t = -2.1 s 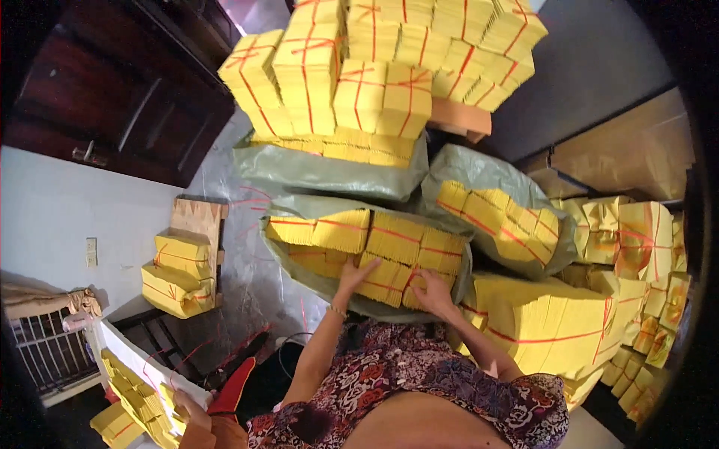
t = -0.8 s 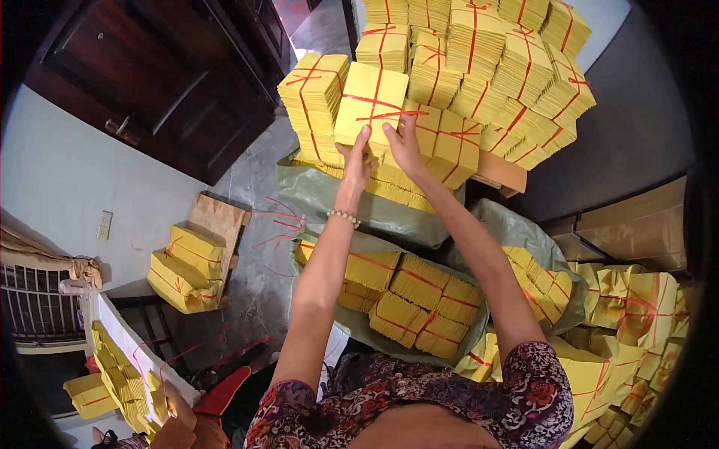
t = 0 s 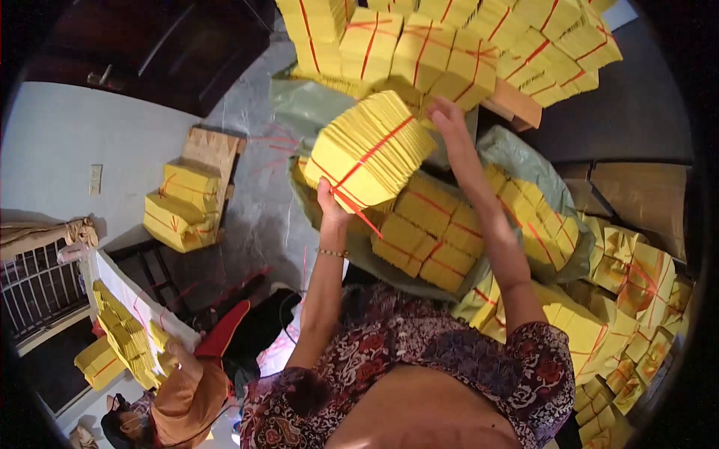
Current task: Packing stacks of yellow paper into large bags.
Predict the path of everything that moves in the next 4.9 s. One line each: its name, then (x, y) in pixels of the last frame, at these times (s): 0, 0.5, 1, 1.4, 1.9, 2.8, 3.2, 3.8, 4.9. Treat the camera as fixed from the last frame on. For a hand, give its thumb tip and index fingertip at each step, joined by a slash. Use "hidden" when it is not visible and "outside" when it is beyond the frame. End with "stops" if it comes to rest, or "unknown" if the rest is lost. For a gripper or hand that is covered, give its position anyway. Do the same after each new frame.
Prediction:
yellow paper bundle tied with red ribbon: (368, 152) (395, 239) (386, 250) (365, 225) (348, 233) (336, 210) (337, 215) (328, 214) (312, 213)
left hand: (316, 176)/(338, 155) (368, 244)/(378, 230) (355, 239)/(368, 234) (319, 216)/(308, 220) (300, 239)/(298, 241) (310, 237)/(306, 241) (312, 225)/(297, 221) (352, 235)/(349, 215) (333, 227)/(344, 215)
right hand: (436, 116)/(436, 102) (429, 226)/(440, 185) (409, 259)/(429, 204) (392, 224)/(408, 197) (353, 238)/(391, 202) (318, 206)/(365, 193) (369, 207)/(372, 210) (353, 207)/(354, 205) (370, 243)/(374, 243)

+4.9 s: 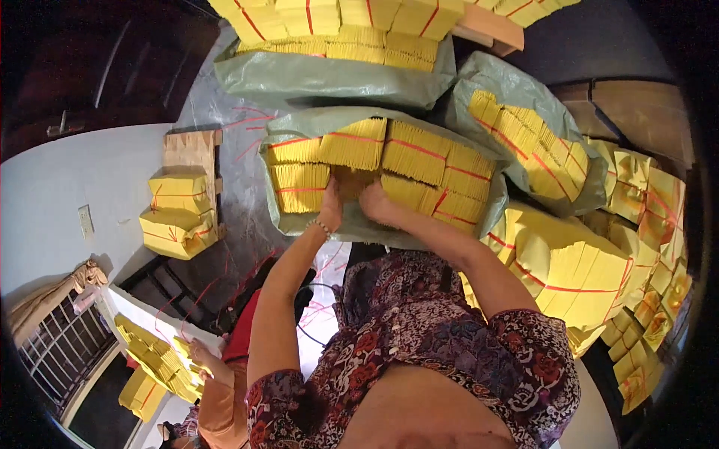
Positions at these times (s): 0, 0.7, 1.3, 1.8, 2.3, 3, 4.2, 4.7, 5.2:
yellow paper bundle tied with red ribbon: (428, 17) (428, 17) outside (428, 15) (401, 34) (382, 120) (359, 215) (351, 226) (357, 217)
left hand: (327, 195)/(336, 181) (389, 150)/(392, 143) (410, 30)/(376, 24) (397, 50)/(381, 30) (361, 61)/(379, 61) (351, 133)/(317, 115) (384, 233)/(342, 203) (363, 224)/(339, 212) (323, 195)/(341, 182)
right hand: (367, 204)/(372, 203) (448, 14)/(464, 8) (439, 31)/(444, 27) (477, 7)/(475, 4) (429, 36)/(435, 24) (429, 146)/(442, 115) (412, 201)/(408, 196) (353, 194)/(340, 170) (345, 192)/(334, 167)

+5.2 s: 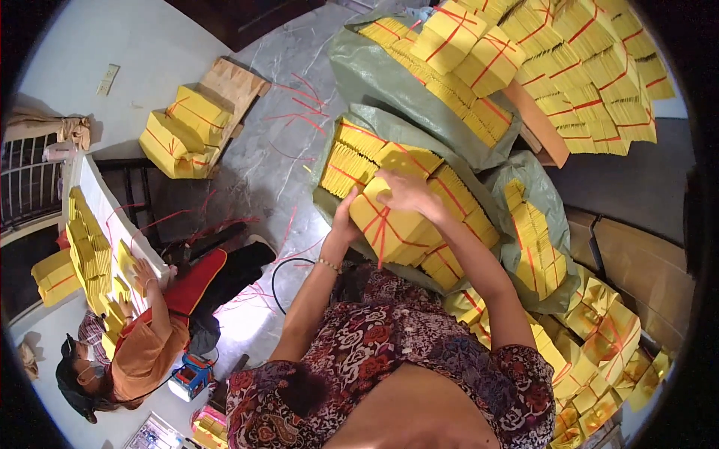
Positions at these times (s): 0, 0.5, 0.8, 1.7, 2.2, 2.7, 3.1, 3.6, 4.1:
yellow paper bundle tied with red ribbon: (393, 220) (387, 220) (392, 221) (373, 213) (357, 206) (378, 202) (372, 202) (375, 209) (386, 209)
left hand: (355, 189)/(372, 187) (353, 188)/(360, 189) (355, 195)/(364, 191) (331, 201)/(344, 194) (323, 189)/(336, 183) (388, 220)/(345, 178) (387, 216)/(361, 169) (390, 223)/(378, 183) (369, 208)/(345, 183)
right hand: (378, 196)/(377, 171) (365, 190)/(372, 175) (374, 190)/(383, 176) (421, 209)/(414, 209) (403, 209)/(392, 209) (399, 219)/(404, 211) (391, 231)/(397, 209) (397, 234)/(401, 218) (420, 209)/(422, 205)

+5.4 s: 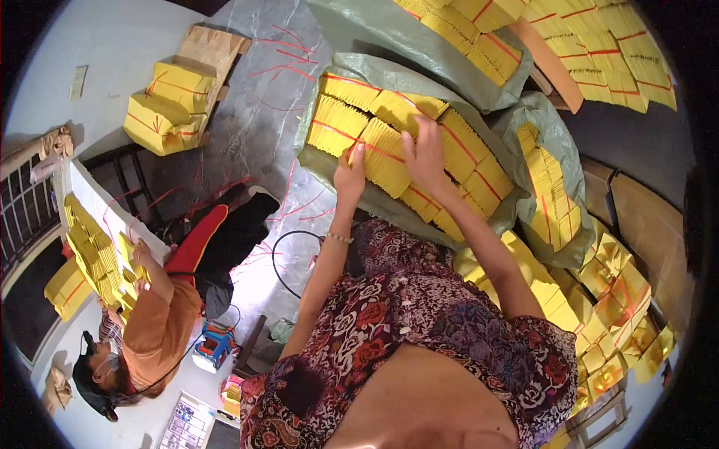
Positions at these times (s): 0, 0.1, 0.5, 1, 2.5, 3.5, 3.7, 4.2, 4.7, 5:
left hand: (361, 147)/(352, 150) (362, 147)/(350, 152) (361, 149)/(346, 147) (389, 147)/(377, 119) (388, 170)/(403, 145) (383, 159)/(376, 127) (379, 155)/(367, 123) unknown
right hand: (403, 137)/(411, 122) (411, 153)/(424, 139) (401, 157)/(417, 143) (390, 156)/(406, 135) (397, 185)/(410, 162) (411, 171)/(424, 146) (404, 181)/(418, 155) (383, 179)/(397, 149) (398, 152)/(416, 124) (401, 155)/(419, 125)

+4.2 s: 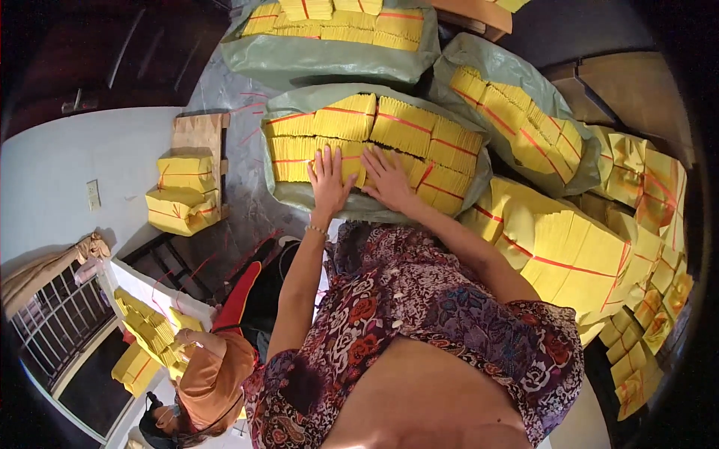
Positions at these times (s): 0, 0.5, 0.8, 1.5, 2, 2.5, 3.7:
right hand: (365, 186)/(364, 155) (367, 157)/(370, 125) (370, 158)/(372, 124) (459, 155)/(486, 139) (493, 149)/(491, 149) (489, 164)/(505, 157) (436, 110)/(441, 95)

